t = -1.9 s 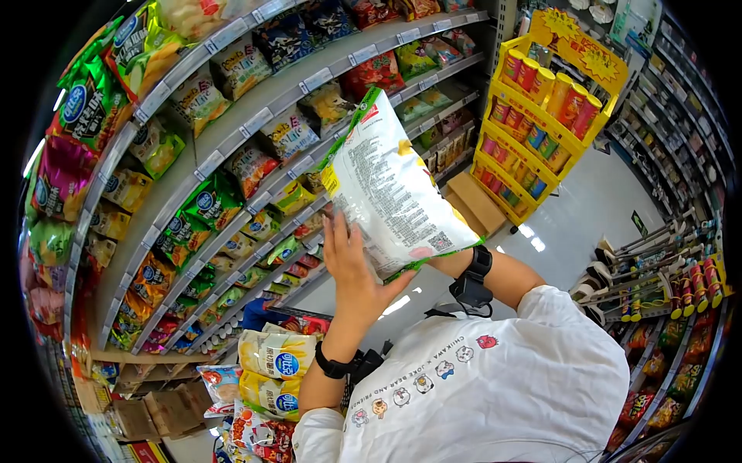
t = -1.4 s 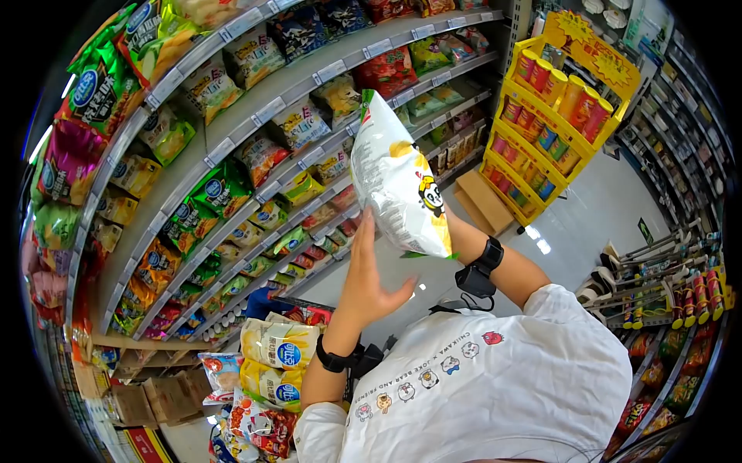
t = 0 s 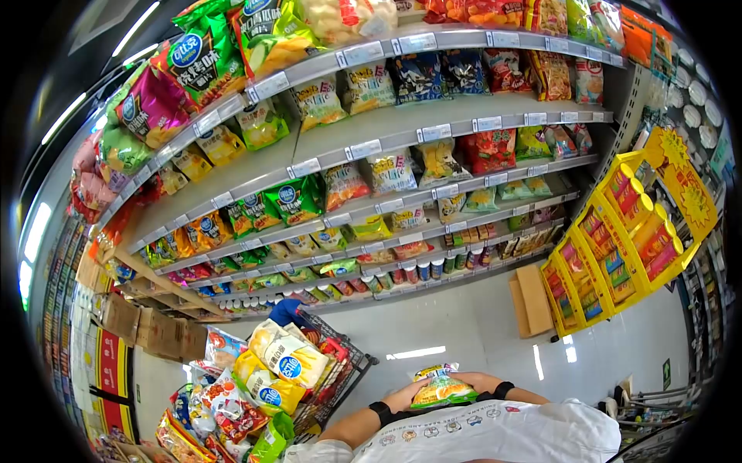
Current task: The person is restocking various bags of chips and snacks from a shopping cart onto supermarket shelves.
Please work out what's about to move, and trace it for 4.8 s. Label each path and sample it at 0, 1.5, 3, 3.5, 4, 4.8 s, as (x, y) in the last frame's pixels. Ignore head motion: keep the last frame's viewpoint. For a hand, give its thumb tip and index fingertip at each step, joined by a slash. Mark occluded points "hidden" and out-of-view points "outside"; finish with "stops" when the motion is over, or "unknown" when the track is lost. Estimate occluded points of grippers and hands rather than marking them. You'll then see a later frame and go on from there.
white and green Powers for Life snack bag: (441, 388) (349, 125) (323, 116) (322, 116) stops
left hand: (427, 386)/(435, 384) (345, 149)/(325, 130) (312, 121)/(294, 115) (317, 122)/(294, 113) (336, 120)/(321, 105) (400, 206)/(398, 200)
right hand: (460, 386)/(448, 374) (365, 119)/(368, 116) (334, 114)/(333, 108) (335, 112)/(338, 109) (376, 109)/(377, 86) (435, 184)/(420, 160)

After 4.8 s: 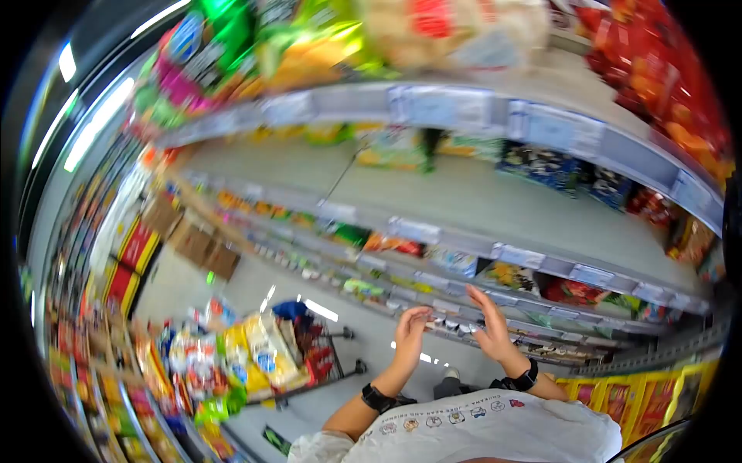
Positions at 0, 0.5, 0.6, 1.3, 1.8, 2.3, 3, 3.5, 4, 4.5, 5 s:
red and white snack bag with cartoon girl: (198, 366) (198, 366) (198, 366) (198, 366) (198, 366) (201, 362) (203, 369) outside outside outside outside
left hand: (423, 319)/(427, 309) (306, 402)/(303, 392) (289, 418)/(288, 408) (232, 443)/(229, 438) (193, 392)/(182, 389) (190, 375)/(185, 370) (190, 405)/(184, 388) outside outside outside outside
right hand: (473, 329)/(475, 290) (337, 381)/(325, 363) (312, 398)/(300, 383) (232, 405)/(235, 404) (213, 364)/(219, 363) (213, 367)/(220, 367) (226, 382)/(229, 372) outside outside outside outside

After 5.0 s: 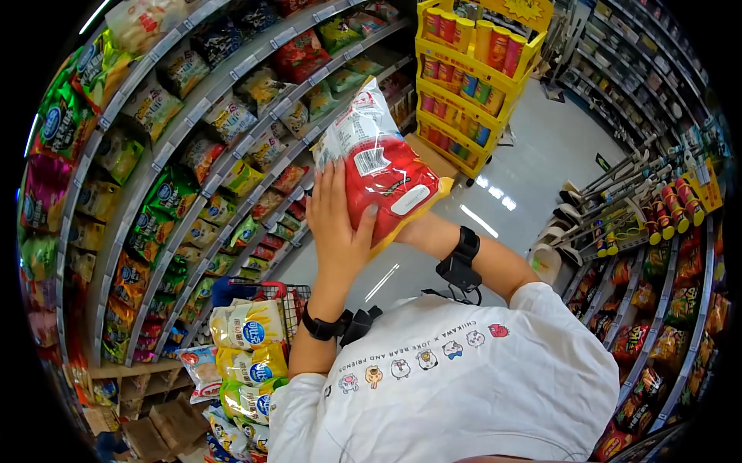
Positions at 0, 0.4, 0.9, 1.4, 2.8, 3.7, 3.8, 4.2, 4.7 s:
red and white snack bag with cartoon girl: (376, 169) (432, 164) (417, 173) (350, 93) outside stops
left hand: (376, 205)/(341, 164) (418, 194)/(404, 176) (431, 189)/(400, 168) (343, 95)/(329, 87) outside (313, 0)/outside outside (311, 15)/(308, 4) (265, 147)/(247, 150)
right hand: (391, 171)/(360, 171) (456, 169)/(432, 170) (442, 171)/(444, 146) (374, 99)/(377, 76) outside outside outside outside (289, 106)/(278, 108)

